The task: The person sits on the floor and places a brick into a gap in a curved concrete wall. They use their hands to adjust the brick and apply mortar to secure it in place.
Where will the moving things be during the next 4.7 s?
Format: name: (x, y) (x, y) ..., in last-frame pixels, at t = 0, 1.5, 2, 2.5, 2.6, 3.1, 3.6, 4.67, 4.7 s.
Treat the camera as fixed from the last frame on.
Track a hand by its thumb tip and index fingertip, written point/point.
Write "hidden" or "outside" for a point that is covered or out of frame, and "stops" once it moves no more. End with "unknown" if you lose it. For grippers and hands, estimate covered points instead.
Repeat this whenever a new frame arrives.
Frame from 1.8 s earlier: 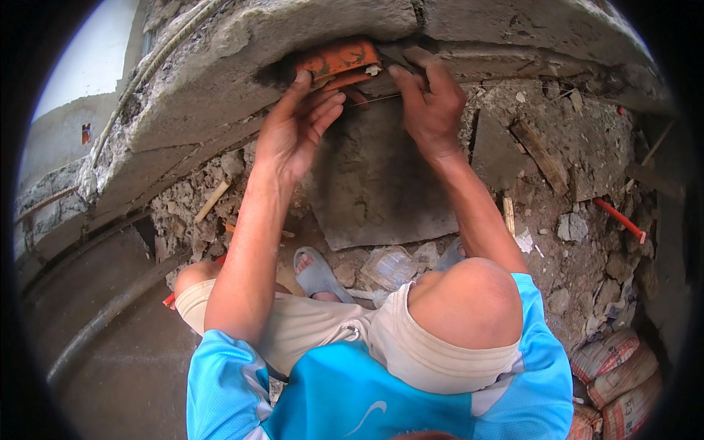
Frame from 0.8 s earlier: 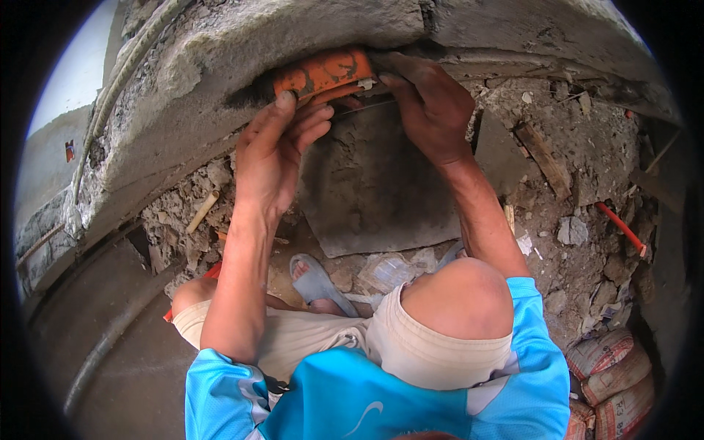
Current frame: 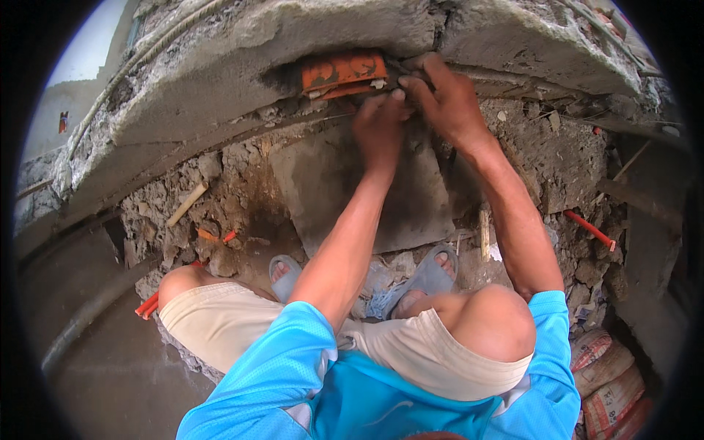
left hand: (398, 94)/(401, 99) (387, 83)/(393, 98) (393, 86)/(397, 102) (380, 97)/(386, 113) (378, 92)/(386, 107) (371, 90)/(387, 105) (371, 76)/(389, 87) (300, 83)/(321, 88) (302, 82)/(320, 86)
right hand: (403, 81)/(418, 75) (396, 75)/(417, 85) (393, 72)/(413, 82) (392, 73)/(416, 82) (392, 73)/(418, 81) (390, 65)/(410, 84) (394, 62)/(409, 80) (380, 62)/(404, 86) (380, 62)/(403, 86)

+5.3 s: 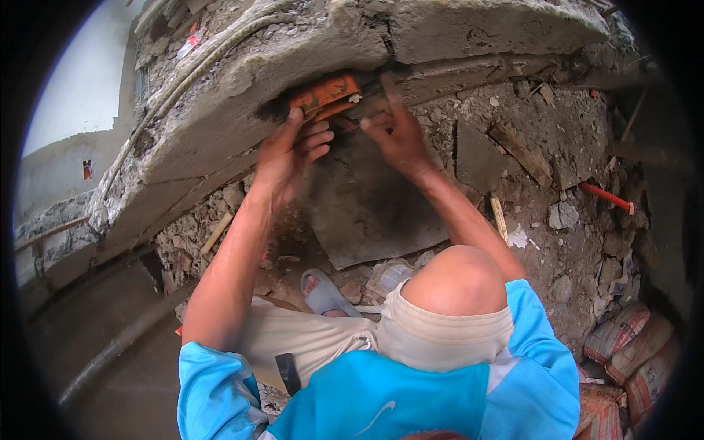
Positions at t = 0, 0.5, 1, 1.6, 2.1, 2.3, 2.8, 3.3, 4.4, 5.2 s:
left hand: (295, 108)/(313, 116) (296, 109)/(313, 115) (296, 110)/(312, 110) (300, 111)/(318, 112) (295, 108)/(313, 109) (295, 110)/(313, 110) (292, 110)/(310, 109) (293, 108)/(311, 109) (298, 109)/(315, 110) (308, 134)/(314, 135)
right hand: (362, 125)/(382, 82) (369, 128)/(385, 77) (360, 125)/(374, 76) (380, 123)/(362, 79) (381, 127)/(365, 82) (381, 130)/(364, 86) (383, 118)/(370, 78) (379, 96)/(389, 108) (364, 77)/(391, 103) (368, 108)/(364, 113)

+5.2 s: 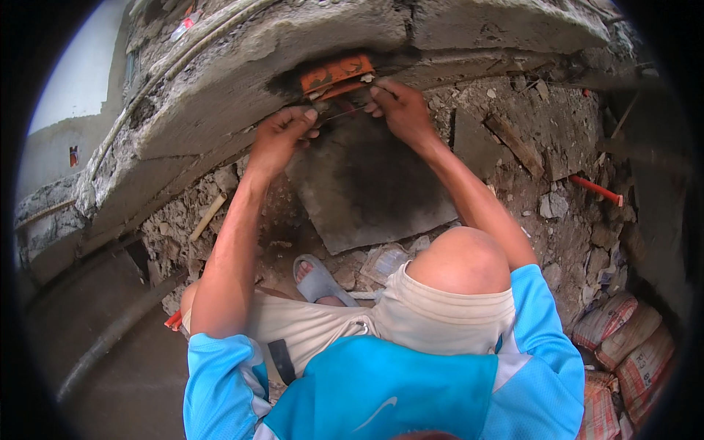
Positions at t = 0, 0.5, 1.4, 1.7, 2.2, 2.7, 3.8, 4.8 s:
left hand: (311, 113)/(316, 115) (333, 148)/(327, 157) (347, 158)/(333, 160) (353, 188)/(329, 173) (364, 199)/(349, 192) (364, 127)/(368, 125) (348, 93)/(355, 91) (355, 89)/(361, 93)
right hand: (372, 90)/(367, 96) (390, 133)/(399, 131) (393, 167)/(398, 158) (382, 186)/(381, 169) (390, 200)/(385, 190) (367, 126)/(379, 114) (366, 95)/(372, 91) (374, 86)/(379, 78)

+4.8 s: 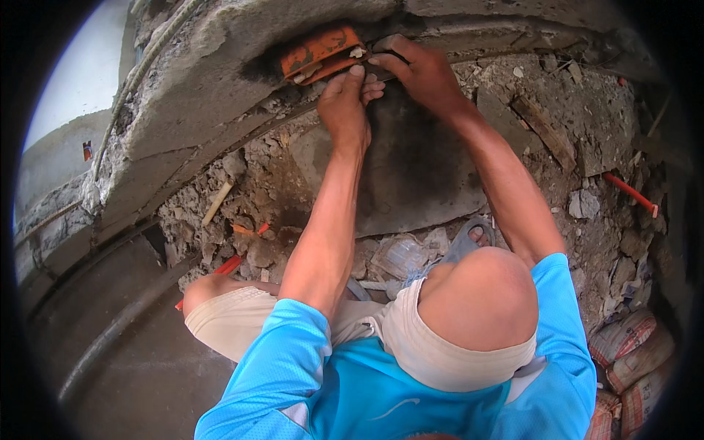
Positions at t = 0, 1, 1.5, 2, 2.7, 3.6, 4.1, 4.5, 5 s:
left hand: (355, 67)/(364, 70) (360, 73)/(367, 74) (246, 94)/(246, 73) unknown
right hand: (375, 62)/(381, 53) (389, 82)/(401, 83) (361, 74)/(359, 79) (347, 72)/(351, 72) (356, 63)/(345, 68) (364, 47)/(355, 63) (360, 48)/(350, 63) (364, 47)/(354, 59) (360, 45)/(362, 71)

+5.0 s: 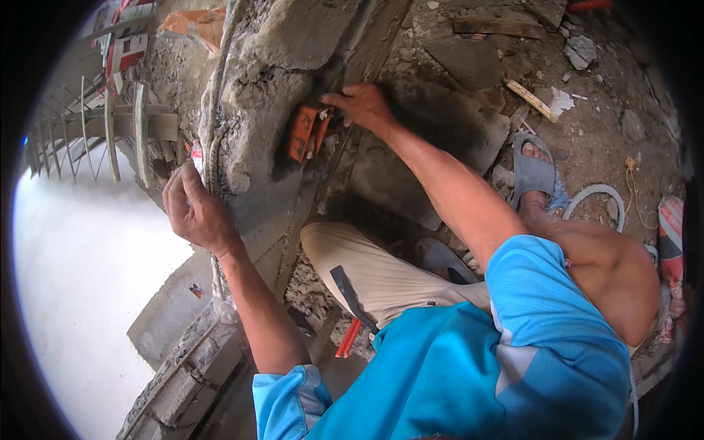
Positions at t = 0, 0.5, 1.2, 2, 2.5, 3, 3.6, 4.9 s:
right hand: (322, 100)/(341, 112) (325, 100)/(336, 115) (329, 109)/(332, 119) (335, 122)/(344, 121) (333, 127)/(346, 105) (332, 121)/(338, 100) (333, 115)/(338, 100) (338, 123)/(347, 103)

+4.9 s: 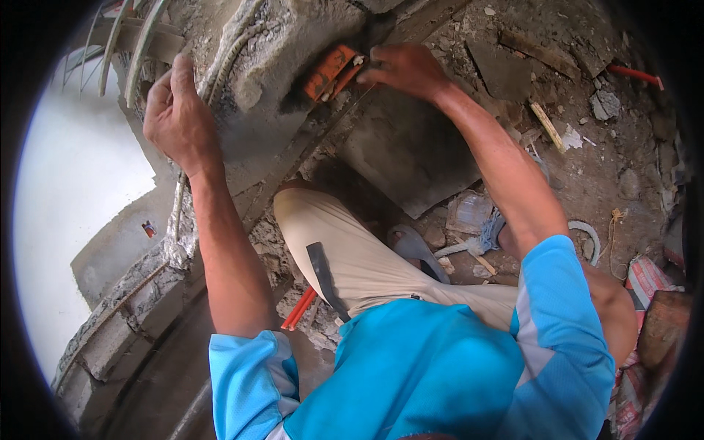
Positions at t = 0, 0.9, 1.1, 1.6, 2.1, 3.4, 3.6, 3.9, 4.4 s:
left hand: (184, 59)/(187, 67) (364, 232)/(358, 203) (381, 250)/(377, 217) (351, 214)/(346, 205) (335, 177)/(328, 178) (304, 89)/(331, 87) (307, 88)/(331, 88) (306, 86)/(329, 87) (304, 84)/(334, 82)
right hand: (365, 77)/(380, 61) (392, 89)/(358, 63) (391, 72)/(372, 48) (420, 98)/(420, 91) (401, 115)/(399, 101) (360, 84)/(330, 72) (354, 88)/(330, 75) (352, 90)/(322, 80) (376, 74)/(338, 37)

